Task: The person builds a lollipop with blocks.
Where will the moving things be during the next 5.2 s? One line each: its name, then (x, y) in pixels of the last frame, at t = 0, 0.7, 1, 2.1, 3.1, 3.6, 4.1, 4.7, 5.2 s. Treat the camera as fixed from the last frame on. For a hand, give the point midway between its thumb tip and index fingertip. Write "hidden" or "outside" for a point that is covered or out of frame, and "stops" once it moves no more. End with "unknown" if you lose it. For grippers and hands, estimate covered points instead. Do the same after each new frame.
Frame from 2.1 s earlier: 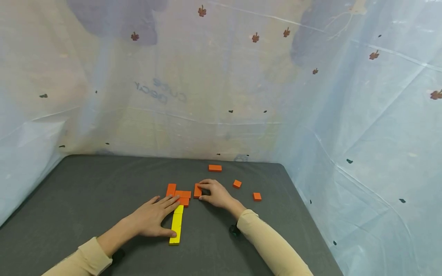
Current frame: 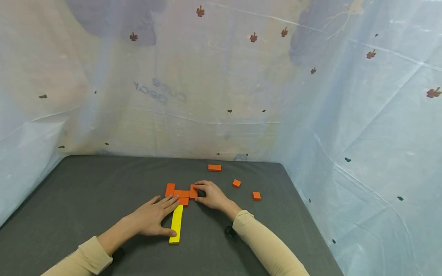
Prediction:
small orange square block: (256, 195) (256, 195) (256, 195) (256, 195) (254, 194) (235, 186) (212, 182) (191, 181) (182, 184)
right hand: (191, 194) (190, 194) (191, 193) (249, 192) (250, 195) (232, 188) (208, 184) (186, 183) (177, 184)

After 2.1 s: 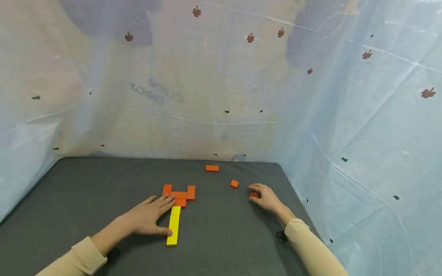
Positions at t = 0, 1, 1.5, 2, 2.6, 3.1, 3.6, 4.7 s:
small orange square block: (253, 195) (251, 195) (233, 187) (210, 183) (188, 182) (180, 185) (176, 187) (175, 188)
right hand: (247, 193) (248, 196) (229, 189) (206, 185) (183, 184) (175, 186) stops

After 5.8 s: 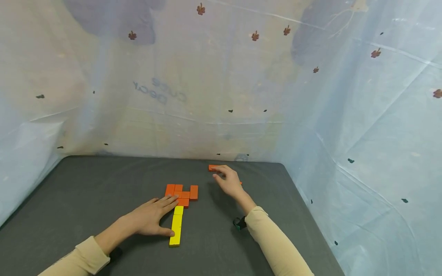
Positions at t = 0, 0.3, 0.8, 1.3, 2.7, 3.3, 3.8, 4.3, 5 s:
small orange square block: (237, 184) (237, 184) (237, 184) (237, 183) (225, 180) (206, 178) (191, 181) (187, 185) (186, 188)
right hand: (209, 172) (225, 172) (237, 178) (236, 185) (223, 182) (203, 179) (189, 182) (185, 186) (184, 189)

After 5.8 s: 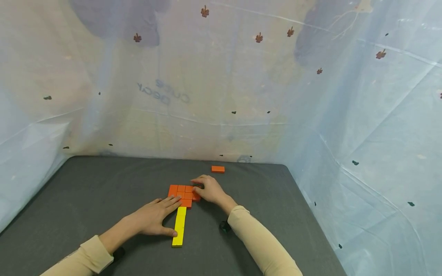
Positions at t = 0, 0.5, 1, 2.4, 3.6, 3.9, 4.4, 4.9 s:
orange rectangular block: (218, 169) (218, 169) (218, 169) (214, 175) (186, 179) (184, 181) stops
right hand: (189, 185) (204, 172) (216, 168) (215, 176) (187, 180) stops

